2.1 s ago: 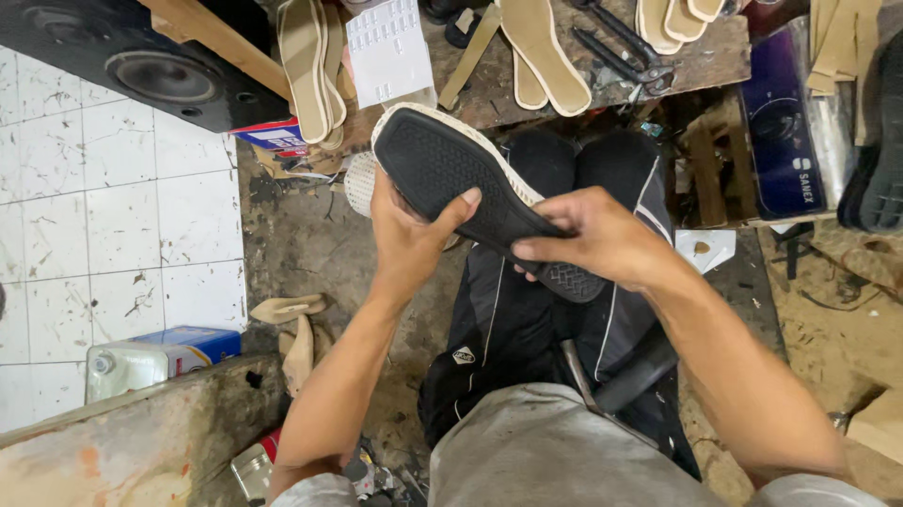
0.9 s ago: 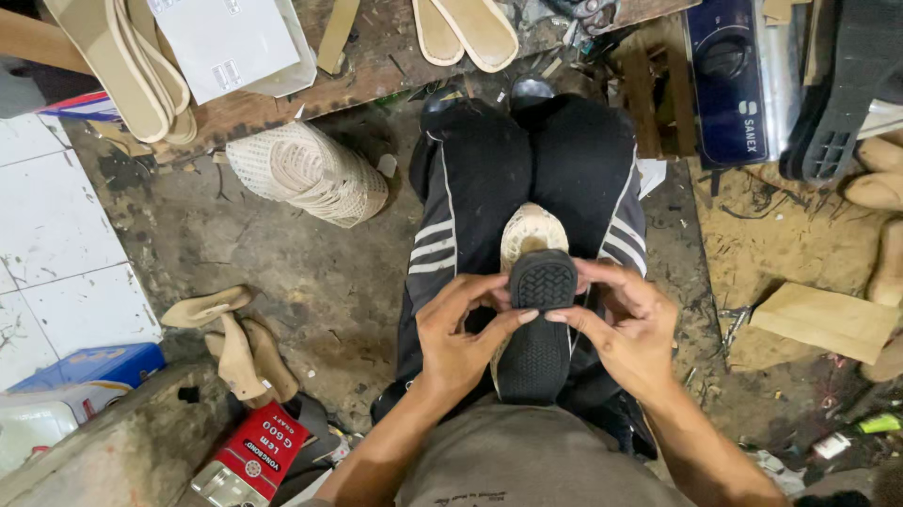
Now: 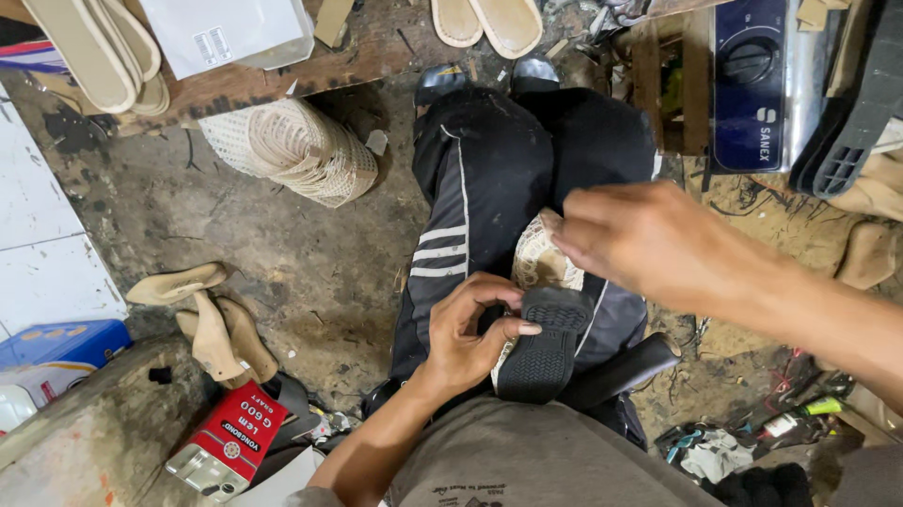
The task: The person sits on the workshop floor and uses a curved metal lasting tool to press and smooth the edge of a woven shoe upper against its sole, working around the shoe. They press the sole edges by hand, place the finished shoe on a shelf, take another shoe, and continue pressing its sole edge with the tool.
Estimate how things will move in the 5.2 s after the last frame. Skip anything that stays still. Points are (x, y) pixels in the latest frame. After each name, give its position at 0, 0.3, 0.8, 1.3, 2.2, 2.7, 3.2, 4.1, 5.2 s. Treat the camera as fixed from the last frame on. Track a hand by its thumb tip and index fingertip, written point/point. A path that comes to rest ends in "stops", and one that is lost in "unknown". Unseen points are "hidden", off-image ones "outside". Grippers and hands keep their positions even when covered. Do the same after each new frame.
woven cream shoe with black sole on a last: (543, 313) (539, 316) (545, 312) (548, 305) (548, 289) (544, 338) (580, 361) (619, 327) (489, 273)
left hand: (526, 321)/(514, 298) (524, 320)/(512, 300) (529, 324)/(519, 291) (541, 307)/(522, 265) (541, 299)/(504, 256) (563, 329)/(541, 242) (603, 390)/(595, 304) (623, 380)/(669, 371) (493, 316)/(481, 287)
right hand: (580, 241)/(569, 234) (581, 263)/(569, 246) (573, 327)/(595, 272) (562, 308)/(595, 260) (562, 308)/(652, 207) (562, 345)/(622, 214) (579, 418)/(722, 368) (618, 337)/(670, 348) (505, 303)/(546, 251)

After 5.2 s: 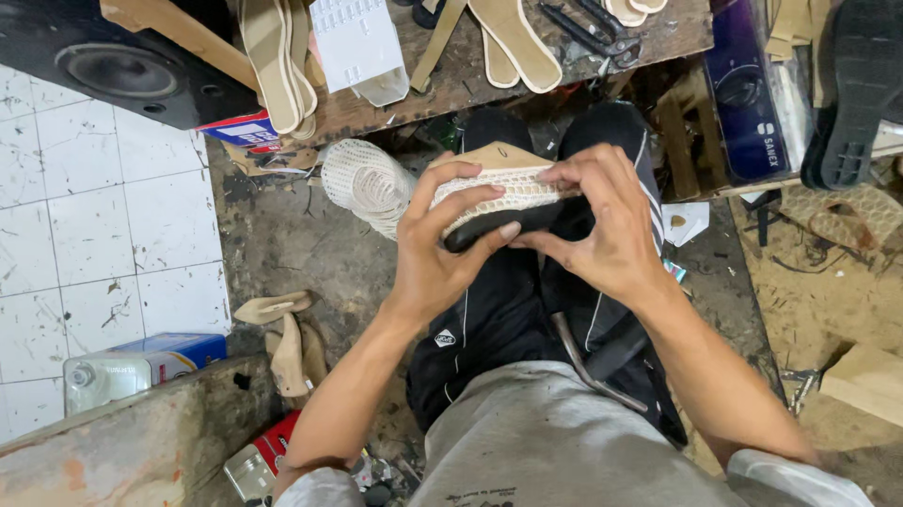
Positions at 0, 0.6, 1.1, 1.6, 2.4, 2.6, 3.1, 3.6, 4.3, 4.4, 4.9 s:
woven cream shoe with black sole on a last: (508, 194) (502, 193) (508, 189) (538, 190) (536, 196) (536, 197) (537, 202) (531, 203) (518, 144) (541, 168) (537, 177)
left hand: (512, 231)/(499, 192) (487, 228)/(469, 194) (492, 215)/(473, 192) (536, 225)/(523, 183) (581, 216)/(575, 174) (576, 216)/(571, 177) (599, 210)/(594, 169) (611, 210)/(607, 172) (468, 165)/(434, 106) (463, 201)/(431, 136) (551, 230)/(555, 202)
right hand: (525, 236)/(549, 176) (508, 223)/(512, 204) (523, 219)/(536, 180) (560, 222)/(574, 206) (596, 213)/(601, 193) (603, 211)/(619, 184) (613, 208)/(627, 182) (618, 210)/(632, 174) (652, 202)/(683, 103) (625, 227)/(650, 126) (602, 219)/(615, 190)

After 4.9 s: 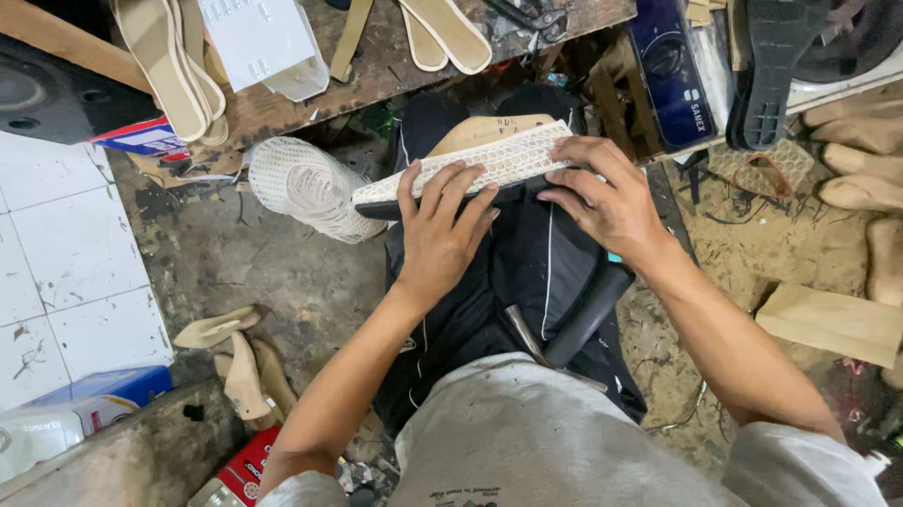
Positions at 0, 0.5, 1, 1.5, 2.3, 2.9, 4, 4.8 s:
left hand: (494, 215)/(494, 187) (499, 204)/(491, 201) (516, 202)/(498, 181) (519, 202)/(494, 176) (529, 200)/(504, 178) (533, 188)/(507, 163) (495, 198)/(479, 197) (497, 204)/(480, 192)
right hand: (543, 199)/(552, 169) (545, 208)/(541, 178) (552, 197)/(547, 174) (552, 199)/(553, 166) (554, 201)/(560, 169) (547, 195)/(535, 119) (513, 200)/(528, 180) (550, 203)/(569, 169)

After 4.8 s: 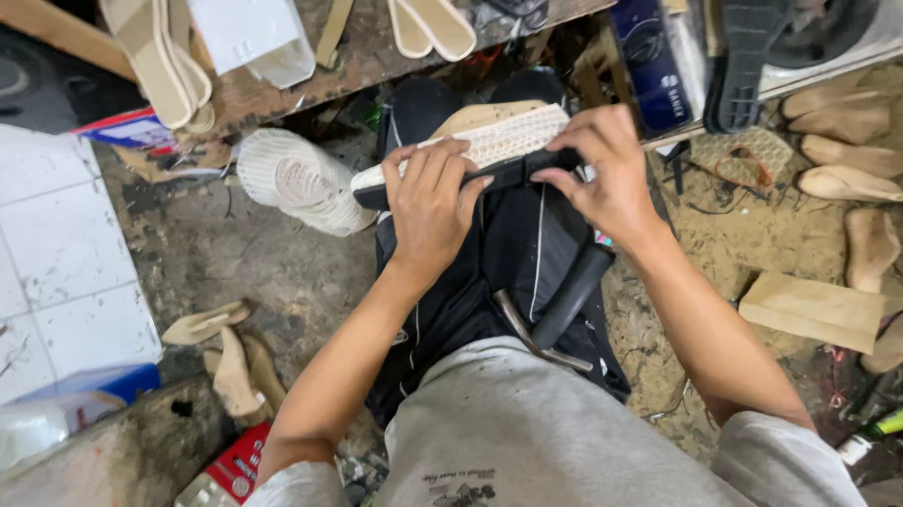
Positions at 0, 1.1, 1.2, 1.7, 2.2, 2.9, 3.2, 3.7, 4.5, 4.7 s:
left hand: (485, 182)/(469, 169) (504, 198)/(490, 145) (467, 214)/(456, 175) (439, 204)/(431, 192) (433, 206)/(410, 164) (439, 205)/(419, 193) (458, 206)/(427, 200) (457, 201)/(426, 200) (465, 194)/(424, 201) (464, 187)/(421, 191)
right hand: (537, 182)/(555, 146) (523, 185)/(498, 116) (499, 213)/(492, 158) (468, 198)/(475, 184) (448, 202)/(449, 184) (477, 204)/(486, 167) (483, 203)/(491, 183) (487, 192)/(497, 159) (489, 189)/(500, 168) (487, 185)/(487, 146)

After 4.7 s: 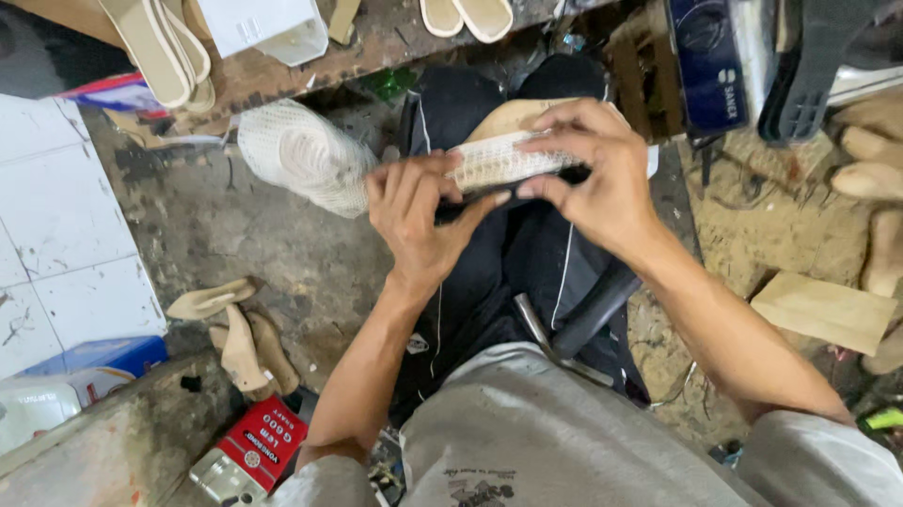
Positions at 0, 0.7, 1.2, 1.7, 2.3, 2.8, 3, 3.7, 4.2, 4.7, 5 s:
woven cream shoe with black sole on a last: (511, 155) (500, 163) (502, 159) (506, 191) (542, 195) (542, 194) (542, 192) (519, 186) (516, 181) (524, 177) (529, 175)
left hand: (499, 196)/(453, 202) (462, 206)/(440, 204) (458, 191)/(408, 152) (464, 236)/(443, 184) (505, 267)/(505, 214) (497, 254)/(497, 216) (495, 264)/(494, 212) (467, 244)/(465, 207) (476, 254)/(473, 207) (473, 234)/(468, 196) (483, 226)/(476, 187)
right hand: (525, 195)/(529, 153) (484, 202)/(486, 180) (483, 180)/(486, 138) (485, 238)/(480, 209) (520, 260)/(526, 250) (519, 260)/(540, 230) (518, 254)/(532, 241) (491, 248)/(503, 226) (493, 245)/(497, 239) (492, 244)/(504, 198) (494, 226)/(492, 190)

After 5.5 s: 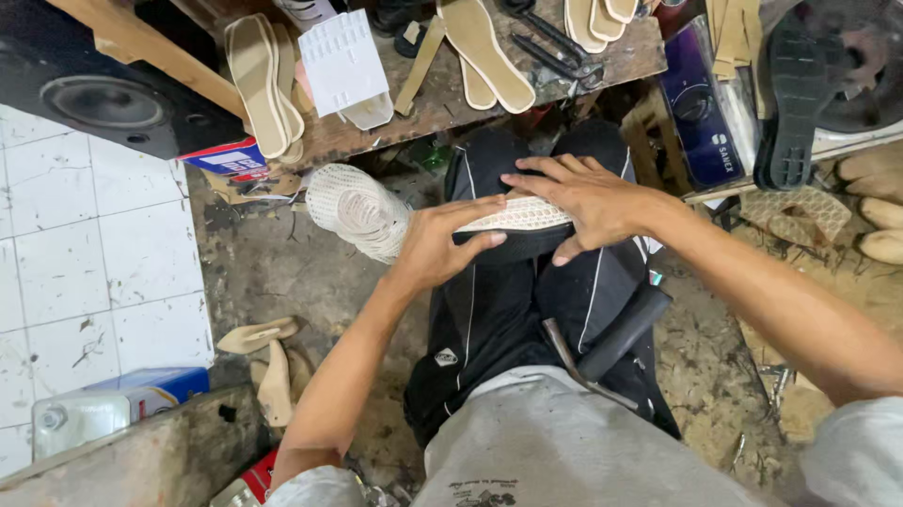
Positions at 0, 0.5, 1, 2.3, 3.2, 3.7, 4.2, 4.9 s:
woven cream shoe with black sole on a last: (525, 223) (512, 217) (525, 224) (511, 269) (531, 296) (532, 302) (534, 286) (536, 279)
curved metal lasting tool with black handle: (598, 359) (598, 359) (598, 359) (602, 367) (642, 308) (623, 297) (611, 269) (618, 258)
left hand: (497, 239)/(495, 202) (510, 239)/(481, 185) (525, 252)/(493, 186) (459, 199)/(541, 191) (539, 199)/(566, 215) (522, 198)/(557, 235) (526, 204)/(558, 240) (531, 206)/(562, 244)
right hand: (549, 261)/(501, 180) (509, 289)/(533, 200) (507, 298)/(540, 210) (614, 383)/(578, 355) (625, 295)/(605, 279) (608, 294)/(596, 284) (601, 258)/(586, 254) (605, 244)/(593, 244)

